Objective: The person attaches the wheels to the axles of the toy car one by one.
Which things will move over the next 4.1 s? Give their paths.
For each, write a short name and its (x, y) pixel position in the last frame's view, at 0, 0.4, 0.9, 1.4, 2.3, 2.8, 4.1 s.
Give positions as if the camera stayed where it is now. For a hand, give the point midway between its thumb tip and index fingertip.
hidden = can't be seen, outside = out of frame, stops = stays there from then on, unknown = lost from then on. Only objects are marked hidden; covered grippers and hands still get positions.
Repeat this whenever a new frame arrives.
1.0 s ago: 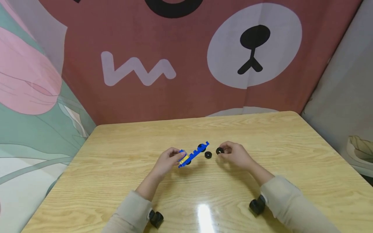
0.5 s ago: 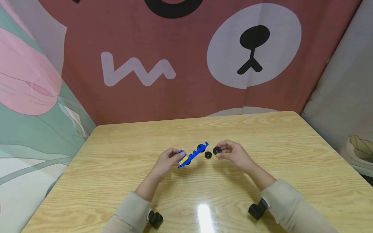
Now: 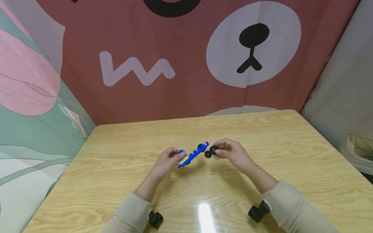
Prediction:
black toy wheel: (214, 150) (211, 151) (209, 151) (208, 151) (208, 151) (208, 152) (204, 155)
left hand: (185, 154) (186, 155) (187, 155) (189, 154) (190, 156) (190, 156) (196, 157)
right hand: (216, 149) (214, 149) (212, 150) (211, 150) (211, 150) (211, 150) (206, 153)

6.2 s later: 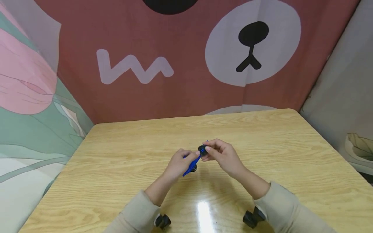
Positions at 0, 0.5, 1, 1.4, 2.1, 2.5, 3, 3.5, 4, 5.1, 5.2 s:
blue toy truck: (195, 162) (199, 159) (198, 158) (195, 156) (190, 151) (189, 151) (190, 149) (191, 148) (190, 148) (193, 149) (193, 149)
black toy wheel: (203, 150) (208, 148) (204, 145) (201, 143) (193, 139) (193, 139) (193, 137) (194, 136) (193, 136) (196, 137) (196, 137)
black toy wheel: hidden hidden (206, 154) (206, 154) (206, 154) (206, 153) (206, 154) (207, 154) (202, 155) (195, 159) (195, 159)
left hand: (201, 154) (197, 158) (193, 158) (191, 157) (185, 154) (184, 153) (185, 151) (186, 151) (185, 151) (188, 152) (189, 152)
right hand: (206, 147) (210, 144) (213, 145) (213, 147) (211, 153) (208, 154) (206, 156) (207, 156) (203, 156) (196, 160) (196, 160)

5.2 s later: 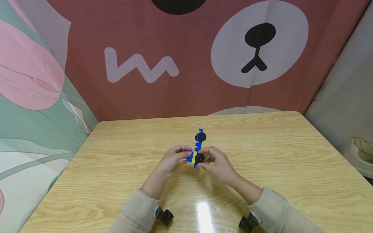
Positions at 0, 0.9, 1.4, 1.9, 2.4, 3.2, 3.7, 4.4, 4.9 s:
blue toy truck: (198, 148) (199, 149) (200, 149) (200, 150) (199, 151) (202, 150) (203, 146) (202, 153) (201, 163)
black toy wheel: (201, 137) (203, 137) (203, 138) (204, 139) (202, 139) (205, 138) (207, 134) (209, 144) (210, 156)
black toy wheel: (200, 158) (200, 159) (200, 159) (200, 160) (199, 161) (203, 160) (202, 157) (200, 164) (196, 175)
left hand: (193, 152) (194, 152) (197, 154) (197, 155) (197, 155) (200, 154) (199, 150) (197, 155) (195, 164)
right hand: (201, 160) (201, 156) (201, 156) (202, 156) (201, 157) (205, 156) (204, 154) (209, 154) (217, 148)

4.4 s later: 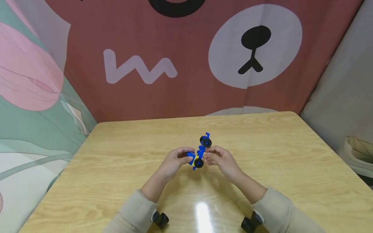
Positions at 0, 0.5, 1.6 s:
blue toy truck: (200, 152) (199, 162) (200, 168)
black toy wheel: (207, 143) (208, 155) (211, 171)
black toy wheel: (199, 163) (195, 173) (191, 175)
left hand: (195, 154) (194, 163) (195, 163)
right hand: (207, 153) (215, 147) (218, 164)

